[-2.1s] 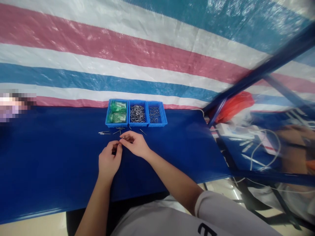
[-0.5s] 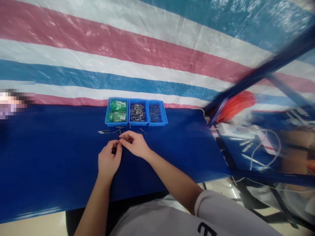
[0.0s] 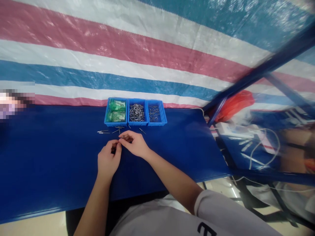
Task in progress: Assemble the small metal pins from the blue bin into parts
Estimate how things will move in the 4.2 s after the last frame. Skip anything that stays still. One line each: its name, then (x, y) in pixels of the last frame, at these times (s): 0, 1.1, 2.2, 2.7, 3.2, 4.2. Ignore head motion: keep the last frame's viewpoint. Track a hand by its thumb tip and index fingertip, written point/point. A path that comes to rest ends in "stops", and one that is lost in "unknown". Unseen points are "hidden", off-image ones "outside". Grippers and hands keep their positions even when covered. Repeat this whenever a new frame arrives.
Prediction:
left hand: (119, 144)/(118, 143) (117, 144)/(116, 142) (115, 144)/(115, 143) (113, 145)/(116, 151) (117, 146)/(116, 143) (114, 145)/(113, 142)
right hand: (119, 141)/(119, 138) (117, 141)/(119, 140) (118, 140)/(118, 140) (116, 146)/(114, 147) (117, 142)/(118, 142) (116, 142)/(118, 142)

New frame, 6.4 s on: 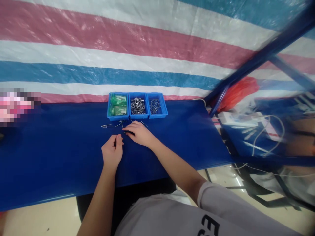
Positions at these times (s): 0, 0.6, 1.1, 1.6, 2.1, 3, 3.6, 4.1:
left hand: (120, 136)/(122, 139) (122, 136)/(123, 133) (121, 136)/(119, 133) (118, 135)/(119, 135) (119, 135)/(117, 133) (120, 135)/(118, 132) (123, 137)/(120, 132) (119, 136)/(118, 135)

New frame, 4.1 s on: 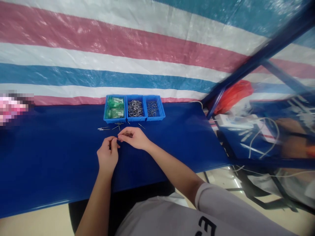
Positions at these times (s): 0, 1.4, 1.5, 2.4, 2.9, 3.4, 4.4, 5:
left hand: (115, 139)/(115, 138) (116, 138)/(115, 137) (115, 138)/(117, 141) (118, 139)/(116, 136) (117, 139)/(117, 140) (116, 139)/(119, 144) (116, 138)/(117, 139) (116, 138)/(117, 139)

